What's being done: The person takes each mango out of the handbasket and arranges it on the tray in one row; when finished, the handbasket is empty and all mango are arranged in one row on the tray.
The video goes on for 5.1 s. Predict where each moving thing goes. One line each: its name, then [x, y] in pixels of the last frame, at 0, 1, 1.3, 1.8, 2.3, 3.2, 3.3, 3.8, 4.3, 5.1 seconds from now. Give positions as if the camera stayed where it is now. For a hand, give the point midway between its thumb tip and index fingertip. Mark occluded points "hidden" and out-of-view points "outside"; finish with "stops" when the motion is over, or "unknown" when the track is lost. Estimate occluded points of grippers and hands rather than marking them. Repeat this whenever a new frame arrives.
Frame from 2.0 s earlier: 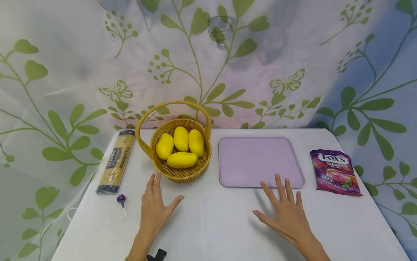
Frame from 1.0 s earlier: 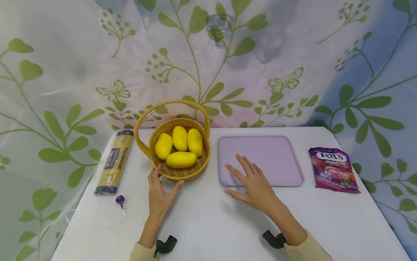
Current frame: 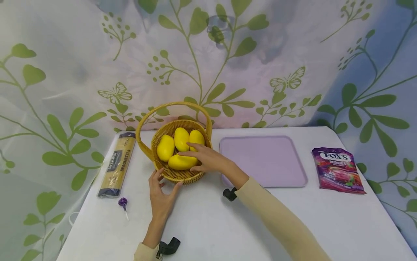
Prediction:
yellow mango: [182, 162] [182, 167] [182, 167] [182, 158] [206, 145] [235, 156] stops
right hand: [188, 163] [181, 166] [182, 166] [184, 159] [208, 145] [237, 152] [237, 152] [238, 152] [242, 152] [192, 151]

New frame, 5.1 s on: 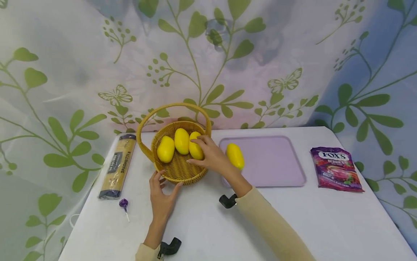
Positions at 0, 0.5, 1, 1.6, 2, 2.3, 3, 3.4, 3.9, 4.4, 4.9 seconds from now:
yellow mango: [196, 146] [195, 144] [195, 146] [192, 151] [192, 152] [193, 151] [203, 145] [226, 144] [248, 147] [252, 153] [250, 155]
right hand: [192, 151] [188, 151] [190, 150] [190, 156] [191, 155] [191, 154] [201, 150] [225, 151] [249, 152] [252, 157] [250, 158]

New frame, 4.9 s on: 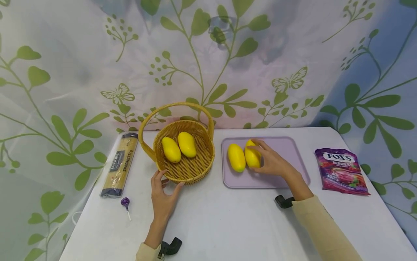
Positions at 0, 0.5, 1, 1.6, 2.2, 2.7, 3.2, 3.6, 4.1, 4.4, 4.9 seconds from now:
right hand: [253, 159] [253, 160] [248, 153] [222, 149] [187, 157] [181, 153] stops

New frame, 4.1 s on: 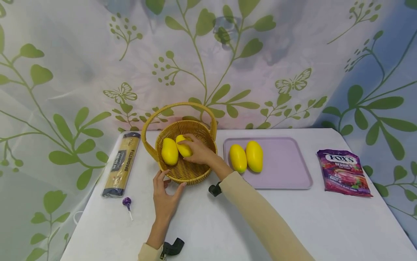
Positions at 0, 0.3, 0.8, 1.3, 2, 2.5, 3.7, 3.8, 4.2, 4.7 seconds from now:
yellow mango: [184, 146] [183, 146] [183, 146] [189, 147] [208, 149] [239, 145] [274, 155] stops
right hand: [183, 151] [182, 151] [182, 152] [188, 153] [207, 155] [238, 152] [274, 158] [273, 159] [271, 160] [270, 161]

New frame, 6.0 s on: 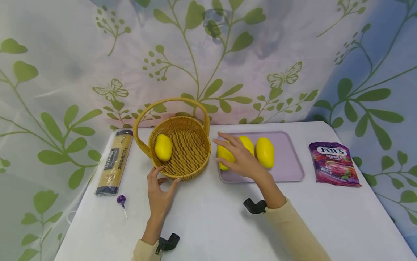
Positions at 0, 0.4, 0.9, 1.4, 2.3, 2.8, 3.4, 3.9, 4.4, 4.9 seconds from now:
right hand: [218, 150] [194, 157] [187, 155] [176, 154] [167, 154] [166, 151] [165, 156] [167, 156] [166, 156] [170, 152]

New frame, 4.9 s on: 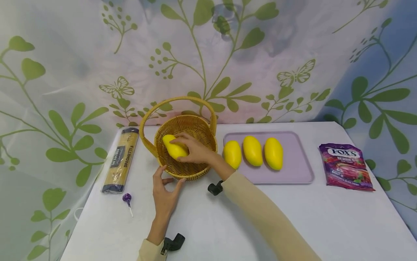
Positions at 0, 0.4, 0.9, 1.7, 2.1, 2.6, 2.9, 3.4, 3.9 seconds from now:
yellow mango: [175, 147] [184, 144] [201, 145] [257, 136] [281, 139] [296, 145] [295, 151] [293, 154] [293, 154]
right hand: [176, 151] [186, 149] [203, 150] [258, 143] [283, 143] [297, 148] [296, 154] [294, 157] [294, 157]

